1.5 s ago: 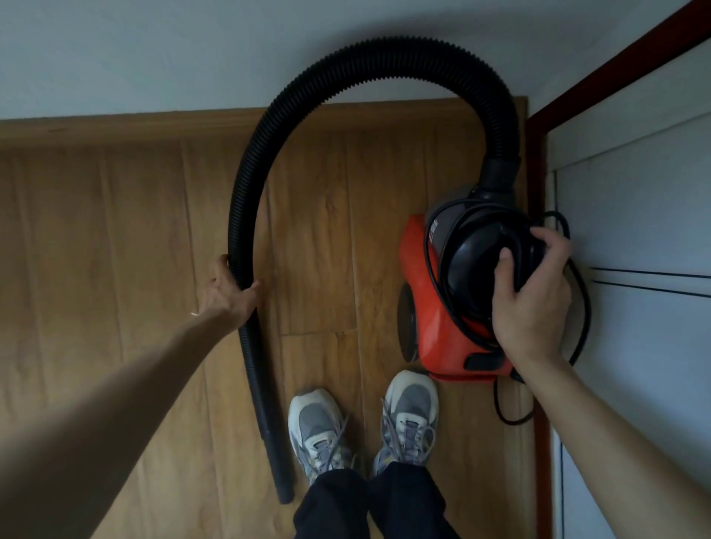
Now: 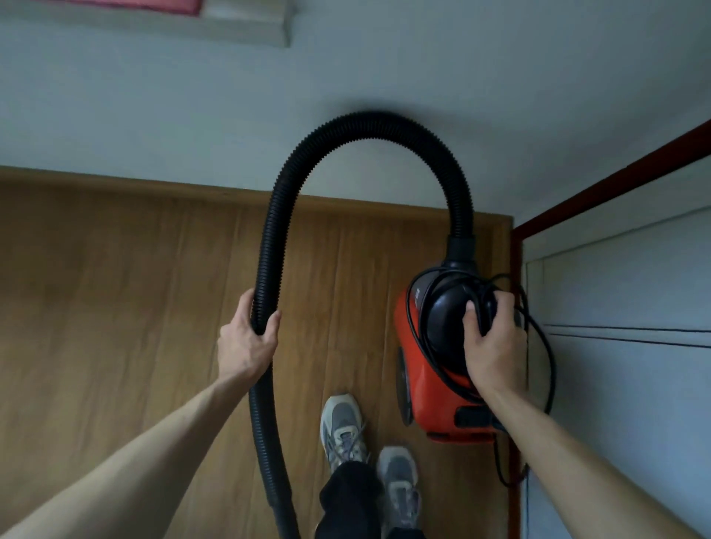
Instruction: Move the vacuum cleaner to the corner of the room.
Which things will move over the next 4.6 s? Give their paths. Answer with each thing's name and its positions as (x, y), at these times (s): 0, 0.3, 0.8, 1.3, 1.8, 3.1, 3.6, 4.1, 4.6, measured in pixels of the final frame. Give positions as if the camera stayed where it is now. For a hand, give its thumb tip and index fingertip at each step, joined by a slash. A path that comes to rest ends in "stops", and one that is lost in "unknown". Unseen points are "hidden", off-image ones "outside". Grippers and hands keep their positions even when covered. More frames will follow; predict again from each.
red canister vacuum cleaner with black hose: (450, 356) (446, 357) (482, 514) hidden hidden hidden hidden hidden hidden
left hand: (279, 308)/(255, 285) (238, 320)/(208, 292) (83, 436)/(42, 402) unknown
right hand: (472, 302)/(482, 298) (468, 285)/(481, 284) (468, 364)/(492, 357) unknown

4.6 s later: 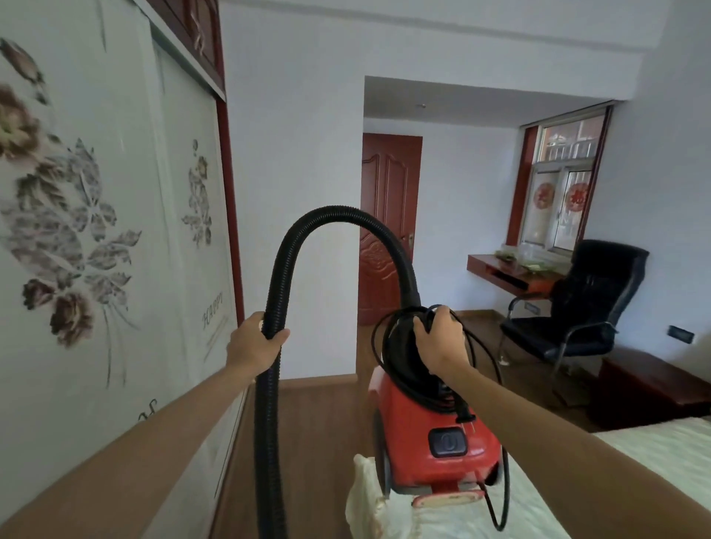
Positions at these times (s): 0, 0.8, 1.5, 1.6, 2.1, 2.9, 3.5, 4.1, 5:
red canister vacuum cleaner with black hose: (433, 411) (364, 321) (350, 284) (351, 280) (362, 267) (393, 259) (436, 264) (461, 264) (475, 255)
black power plug with cord: (463, 415) (381, 321) (364, 285) (365, 281) (373, 268) (401, 262) (444, 266) (468, 266) (480, 257)
left hand: (289, 327)/(273, 315) (267, 274)/(257, 269) (280, 257)/(274, 255) (287, 255)/(280, 253) (311, 244)/(306, 243) (358, 234)/(356, 231) (407, 238)/(406, 238) (432, 239)/(430, 237) (447, 237)/(443, 237)
right hand: (417, 317)/(431, 321) (355, 269)/(364, 273) (349, 247)/(354, 250) (350, 246)/(355, 248) (360, 238)/(365, 241) (399, 236)/(403, 238) (443, 242)/(448, 244) (467, 245)/(471, 247) (478, 240)/(481, 241)

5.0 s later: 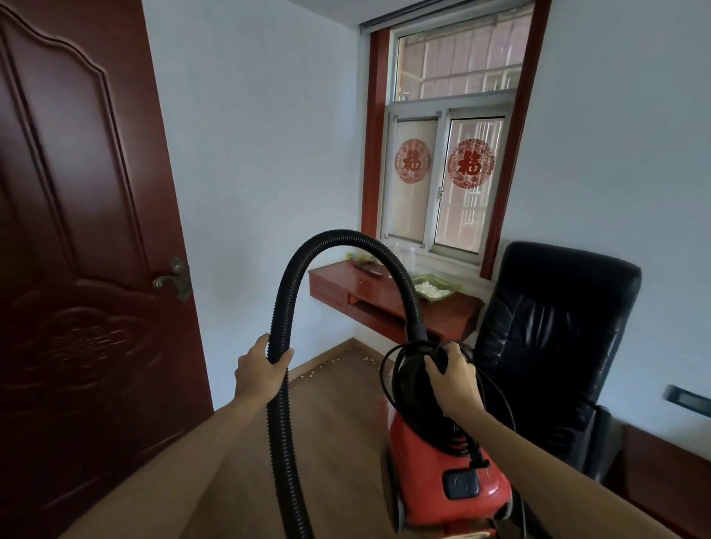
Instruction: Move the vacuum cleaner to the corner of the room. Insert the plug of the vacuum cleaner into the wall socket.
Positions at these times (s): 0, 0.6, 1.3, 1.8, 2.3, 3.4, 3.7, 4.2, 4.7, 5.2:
red canister vacuum cleaner with black hose: (444, 445) (407, 354) (344, 351) (346, 396) (356, 437) (355, 491) (358, 495) (358, 496) (370, 488) (370, 488)
black power plug with cord: (477, 459) (431, 356) (366, 351) (372, 402) (383, 454) (383, 510) stops
left hand: (293, 347)/(276, 337) (287, 315)/(277, 316) (262, 339)/(243, 337) (274, 391)/(267, 390) (289, 436)/(280, 433) (298, 504)/(285, 502) (302, 512)/(289, 513) (301, 526)/(287, 527) (299, 467)/(284, 474) (289, 380)/(269, 377)
right hand: (429, 355)/(439, 357) (388, 307)/(394, 307) (334, 319)/(337, 319) (337, 373)/(341, 373) (348, 422)/(351, 421) (352, 476)/(356, 473) (357, 476)/(361, 473) (358, 480)/(362, 473) (345, 451)/(347, 445) (332, 357)/(330, 343)

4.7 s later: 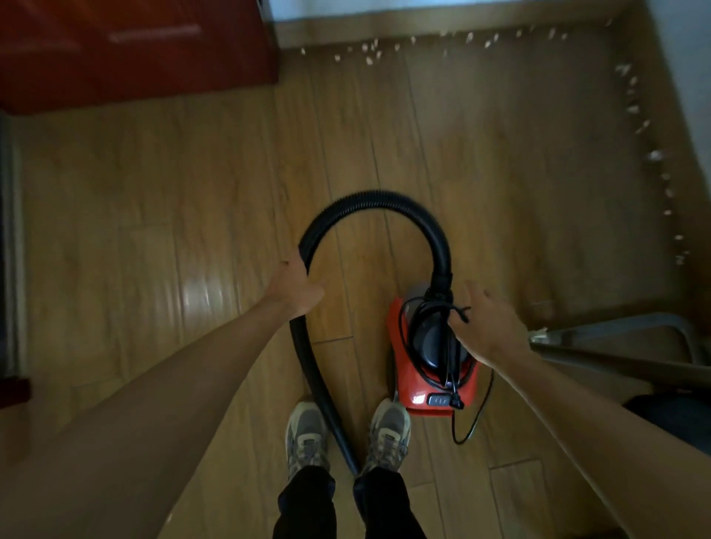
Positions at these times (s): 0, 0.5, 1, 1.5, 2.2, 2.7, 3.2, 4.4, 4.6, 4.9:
left hand: (335, 272)/(309, 252) outside unknown
right hand: (450, 309)/(464, 291) outside unknown

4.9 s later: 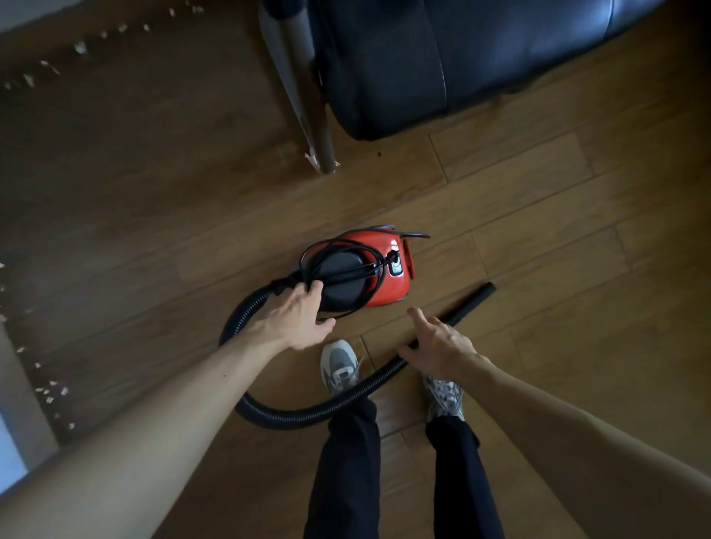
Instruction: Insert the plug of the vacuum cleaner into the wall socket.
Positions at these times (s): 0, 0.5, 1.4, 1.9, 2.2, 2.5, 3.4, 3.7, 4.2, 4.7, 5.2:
black power plug with cord: (391, 257) (391, 257) (388, 236) (404, 225) (442, 218) (492, 190) hidden hidden hidden hidden hidden
left hand: (335, 316)/(319, 278) (326, 309)/(316, 278) (318, 296)/(315, 283) (326, 294)/(328, 287) (337, 286)/(345, 278) (374, 279)/(386, 270) outside unknown
right hand: (397, 343)/(410, 309) (388, 298)/(391, 288) (385, 239)/(379, 248) (398, 231)/(395, 239) (431, 219)/(425, 230) (478, 191)/(471, 203) unknown

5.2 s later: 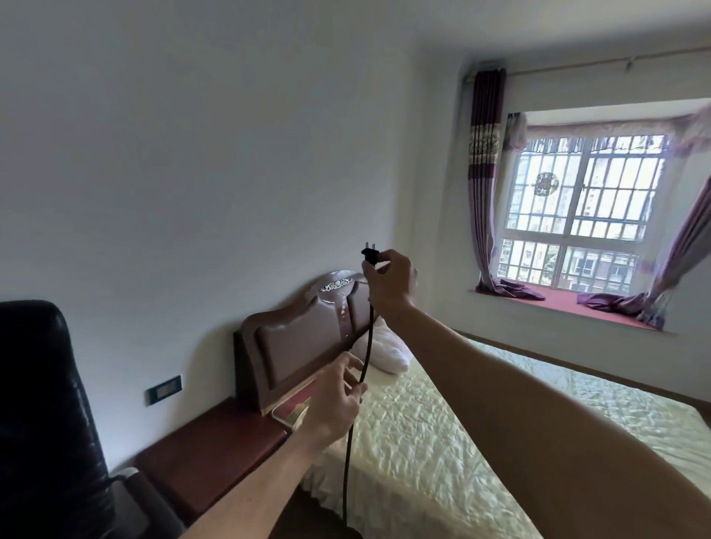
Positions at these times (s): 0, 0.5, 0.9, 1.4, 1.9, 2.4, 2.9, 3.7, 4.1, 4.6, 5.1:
black power plug with cord: (370, 256) (325, 238) (315, 236) (297, 233) (261, 246) (221, 262) (200, 298) (183, 367) (176, 384) stops
left hand: (364, 384)/(364, 372) (330, 323)/(330, 311) (319, 308)/(320, 297) (303, 297)/(307, 286) (274, 306)/(274, 299) (231, 320)/(232, 311) (215, 351)/(213, 344) (208, 402)/(204, 396) (205, 412)/(201, 406) (201, 417)/(197, 412) (202, 419)/(198, 413)
right hand: (363, 261)/(366, 260) (322, 242)/(324, 242) (314, 240)/(314, 240) (295, 237)/(297, 236) (262, 250)/(262, 250) (222, 267)/(222, 265) (201, 302)/(201, 301) (185, 370)/(185, 372) (178, 385)/(178, 387) stops

